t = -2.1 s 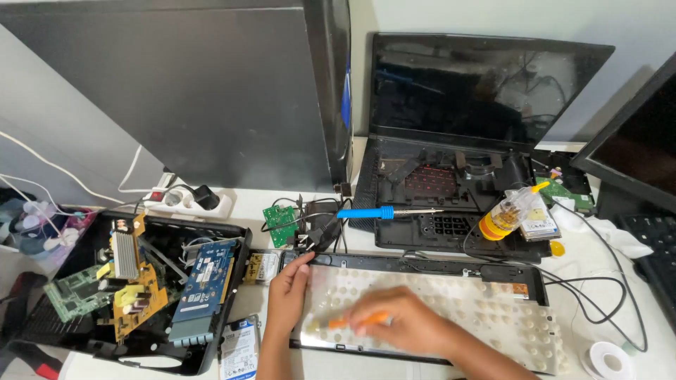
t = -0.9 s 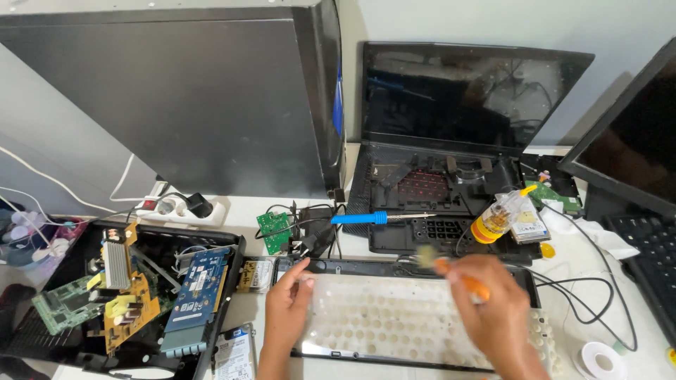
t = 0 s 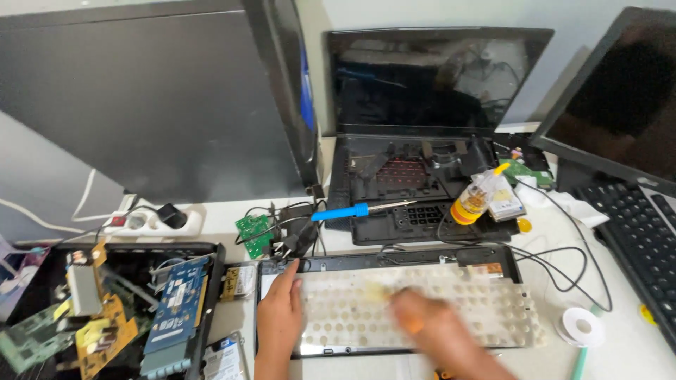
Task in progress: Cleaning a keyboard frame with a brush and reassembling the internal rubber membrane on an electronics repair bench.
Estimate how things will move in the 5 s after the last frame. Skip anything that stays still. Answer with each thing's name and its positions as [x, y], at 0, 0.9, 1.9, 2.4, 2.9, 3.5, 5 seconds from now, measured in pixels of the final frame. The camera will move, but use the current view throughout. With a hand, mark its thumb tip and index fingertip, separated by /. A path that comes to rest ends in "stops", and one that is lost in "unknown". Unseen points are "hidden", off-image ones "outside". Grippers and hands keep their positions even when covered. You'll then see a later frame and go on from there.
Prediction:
orange-handled brush: [396, 309] [596, 304] [370, 327] [436, 276] [438, 268] [451, 280] [397, 318]
translucent rubber keyboard membrane: [414, 308] [414, 308] [420, 295] [412, 299] [415, 297] stops
left hand: [297, 283]/[296, 261] [303, 283]/[292, 261] [315, 300]/[316, 274] [315, 304]/[318, 294] [321, 309]/[319, 286] [313, 308]/[319, 279] [311, 321]/[318, 275]
right hand: [402, 310]/[393, 305] [573, 281]/[580, 282] [377, 371]/[360, 316] [446, 299]/[444, 303] [435, 280]/[429, 269] [451, 297]/[442, 287] [382, 328]/[407, 325]

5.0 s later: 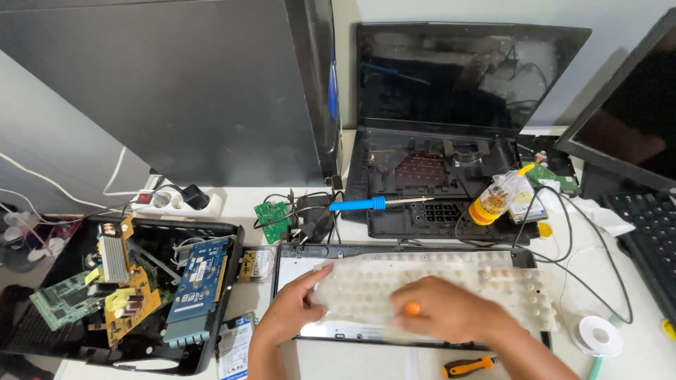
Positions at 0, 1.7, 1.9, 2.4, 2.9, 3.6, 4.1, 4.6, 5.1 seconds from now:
orange-handled brush: [408, 312] [434, 324] [435, 312] [446, 333] [526, 267] [497, 273] [481, 319] [514, 333] [565, 296]
translucent rubber keyboard membrane: [431, 294] [395, 289] stops
left hand: [322, 310]/[331, 266] [311, 275]/[311, 248] [410, 310]/[402, 273] [420, 318]/[408, 271] [416, 318]/[404, 270] [415, 316]/[405, 269] [412, 316]/[402, 266] [454, 320]/[459, 275] [454, 317]/[457, 273]
right hand: [392, 321]/[418, 320] [446, 368]/[438, 344] [451, 339]/[449, 348] [455, 363]/[457, 358] [515, 275]/[514, 270] [504, 290]/[497, 286] [492, 346]/[485, 347] [512, 329]/[501, 326] [558, 306]/[554, 306]

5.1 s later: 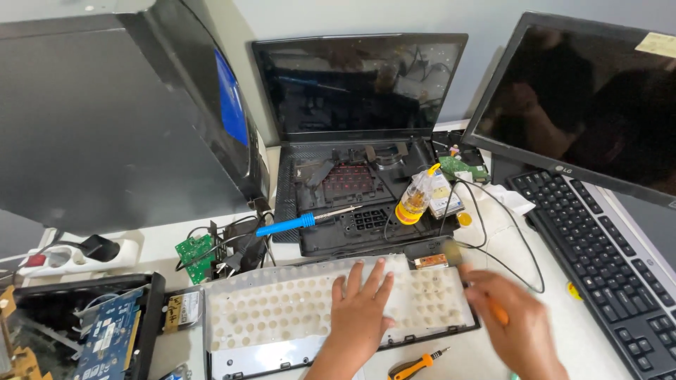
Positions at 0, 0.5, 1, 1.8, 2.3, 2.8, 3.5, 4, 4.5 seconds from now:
orange-handled brush: [475, 284] [479, 281] [473, 292] [477, 318] [472, 343] [467, 320] [471, 299] [453, 286] [362, 308]
left hand: [391, 320]/[390, 275] [384, 317]/[395, 296] [407, 322]/[400, 281] [401, 322]/[400, 281] [394, 319]/[399, 282] [398, 321]/[399, 282] [403, 321]/[399, 282] unknown
right hand: [470, 295]/[468, 295] [468, 288]/[470, 279] [470, 297]/[464, 293] [478, 335]/[463, 312] [479, 362]/[471, 350] [478, 345]/[472, 346] [470, 315]/[462, 311] [453, 315]/[450, 315] [366, 345]/[370, 332]

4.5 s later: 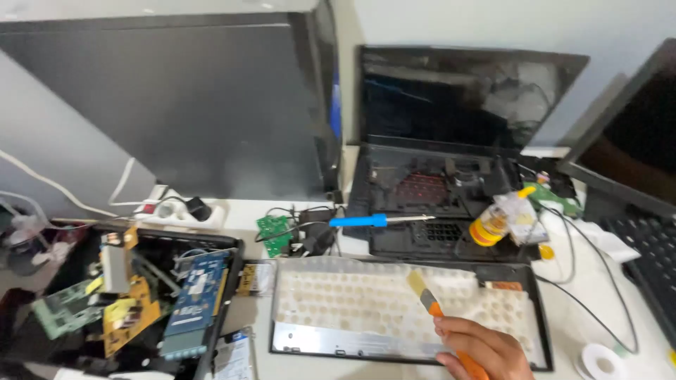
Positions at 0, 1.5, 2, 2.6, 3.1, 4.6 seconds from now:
orange-handled brush: [439, 316] [324, 324] [513, 297] [555, 325] [470, 342] outside
translucent rubber keyboard membrane: [401, 303] [410, 310] [400, 311] [403, 314] [408, 315] [428, 318]
left hand: [368, 371]/[356, 337] [290, 277]/[291, 281] [287, 279]/[283, 277] [273, 298]/[278, 283] [284, 281]/[282, 286] [267, 338]/[278, 329]
right hand: [439, 353]/[445, 341] [341, 369]/[352, 368] [500, 306]/[502, 305] [544, 329]/[543, 326] [474, 347]/[465, 339] [598, 378]/[593, 371]

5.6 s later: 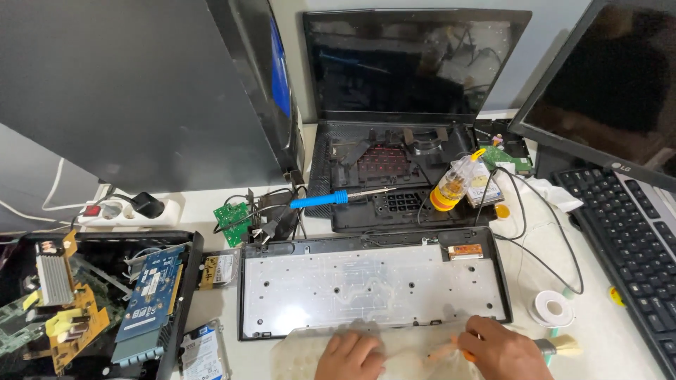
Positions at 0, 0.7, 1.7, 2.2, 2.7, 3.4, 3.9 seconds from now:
orange-handled brush: [528, 349] [535, 343] [432, 258] [389, 258] [434, 246] [402, 249] [348, 253]
translucent rubber keyboard membrane: [412, 354] [399, 348] [399, 348] [399, 348] [399, 348] hidden hidden
orange and black screwdriver: [448, 348] [449, 343] [424, 219] stops
left hand: [380, 366]/[374, 363] [363, 305]/[361, 286] [244, 256]/[237, 245] [240, 264]/[228, 242] [243, 263]/[234, 245] [244, 262]/[236, 263] [250, 263]/[240, 263]
right hand: [471, 346]/[466, 347] [455, 344]/[450, 328] [420, 261]/[414, 252] [378, 271]/[392, 272] [421, 244]/[437, 252] [393, 253]/[405, 264] [343, 269]/[348, 257]

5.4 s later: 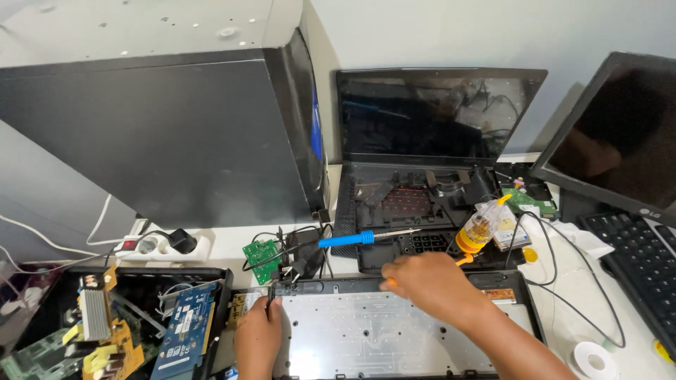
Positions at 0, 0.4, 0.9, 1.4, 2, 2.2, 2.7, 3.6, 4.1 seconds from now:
orange-handled brush: [392, 282] [433, 290] [470, 314] [347, 310] [287, 320] [378, 300] [480, 295] [558, 295] [574, 359]
right hand: [380, 291]/[401, 290] [418, 309]/[429, 311] [452, 340]/[460, 341] [353, 354]/[361, 352] [302, 357]/[312, 356] [376, 328]/[375, 330] [475, 324]/[469, 316] [556, 288]/[563, 309] [545, 333]/[568, 369]

